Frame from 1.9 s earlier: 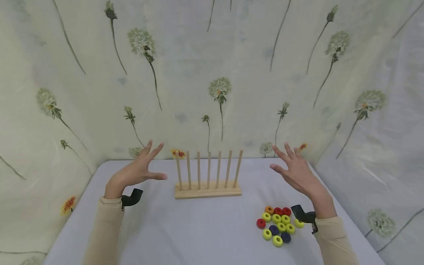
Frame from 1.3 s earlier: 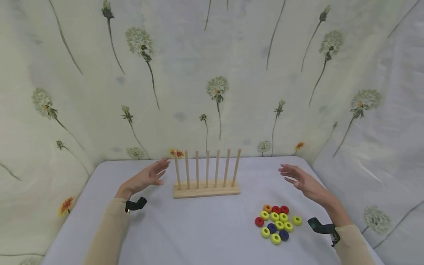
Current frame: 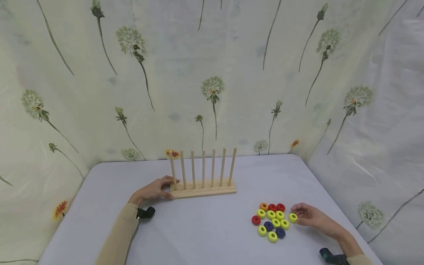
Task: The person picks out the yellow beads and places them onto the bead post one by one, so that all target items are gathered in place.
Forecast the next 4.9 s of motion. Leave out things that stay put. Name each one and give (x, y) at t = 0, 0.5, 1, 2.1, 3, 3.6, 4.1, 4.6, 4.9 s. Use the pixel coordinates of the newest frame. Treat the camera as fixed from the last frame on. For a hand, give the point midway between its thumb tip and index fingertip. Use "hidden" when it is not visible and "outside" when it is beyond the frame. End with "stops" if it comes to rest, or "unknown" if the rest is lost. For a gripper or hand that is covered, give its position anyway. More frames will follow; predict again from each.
yellow bead: (293, 218) (293, 217) (295, 215) (261, 160) (238, 145) (236, 147) (230, 184) stops
right hand: (297, 212) (296, 215) (297, 211) (266, 159) (243, 144) (242, 147) (243, 149) (256, 158) (271, 176)

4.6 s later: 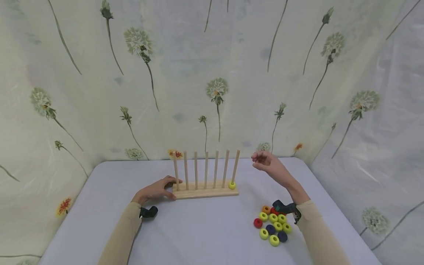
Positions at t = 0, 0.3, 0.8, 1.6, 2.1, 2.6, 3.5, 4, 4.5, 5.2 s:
yellow bead: (287, 228) (287, 228) (287, 228) (287, 228) (288, 227) (288, 214) (250, 153) (241, 145) (239, 149) (233, 182)
right hand: (259, 161) (274, 179) (292, 209) (292, 224) (292, 225) (291, 211) (256, 154) (248, 146) (246, 149) (246, 149)

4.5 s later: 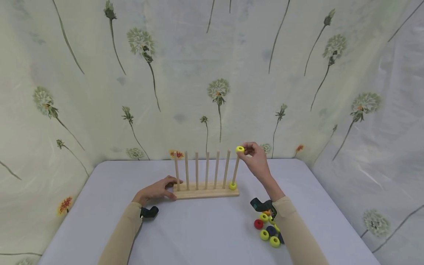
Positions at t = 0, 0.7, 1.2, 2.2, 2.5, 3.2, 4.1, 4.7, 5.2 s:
yellow bead: (240, 149) (233, 183) stops
yellow bead: (282, 220) (282, 220) (282, 220) (282, 220) (282, 220) (282, 218) (283, 217) (273, 197) (255, 170)
right hand: (247, 149) (247, 150) (252, 153) (289, 206) (290, 214) (287, 215) (289, 214) (278, 195) (261, 168)

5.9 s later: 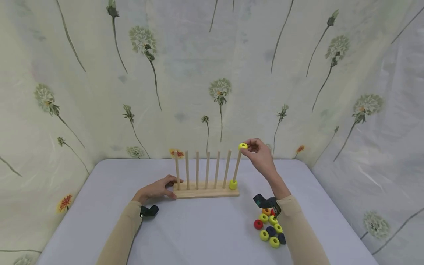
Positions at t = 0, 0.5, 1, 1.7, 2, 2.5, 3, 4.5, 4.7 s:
yellow bead: (243, 146) (241, 148) (241, 149) (235, 179) stops
right hand: (250, 147) (248, 149) (247, 149) (246, 150) (247, 151) (260, 170) (277, 199) (282, 223) (283, 223)

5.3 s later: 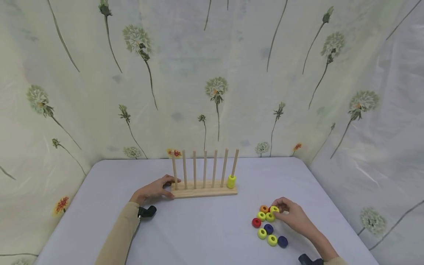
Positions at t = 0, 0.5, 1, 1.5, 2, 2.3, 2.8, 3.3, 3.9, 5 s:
yellow bead: (274, 210) (257, 187) (248, 156) (240, 145) (238, 147) (238, 148) (232, 175) stops
right hand: (278, 206) (261, 185) (253, 155) (246, 145) (243, 147) (243, 148) (244, 148) (256, 163) (276, 195) (275, 213)

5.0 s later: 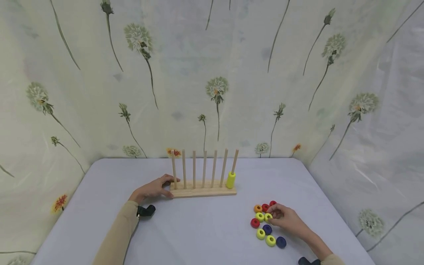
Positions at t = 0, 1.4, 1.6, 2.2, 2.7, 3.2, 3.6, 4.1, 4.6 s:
yellow bead: (268, 216) (261, 197) (257, 182) (244, 148) (238, 146) (238, 147) (233, 171) stops
right hand: (274, 214) (266, 195) (262, 181) (250, 149) (245, 146) (244, 147) (244, 147) (247, 149) (256, 165)

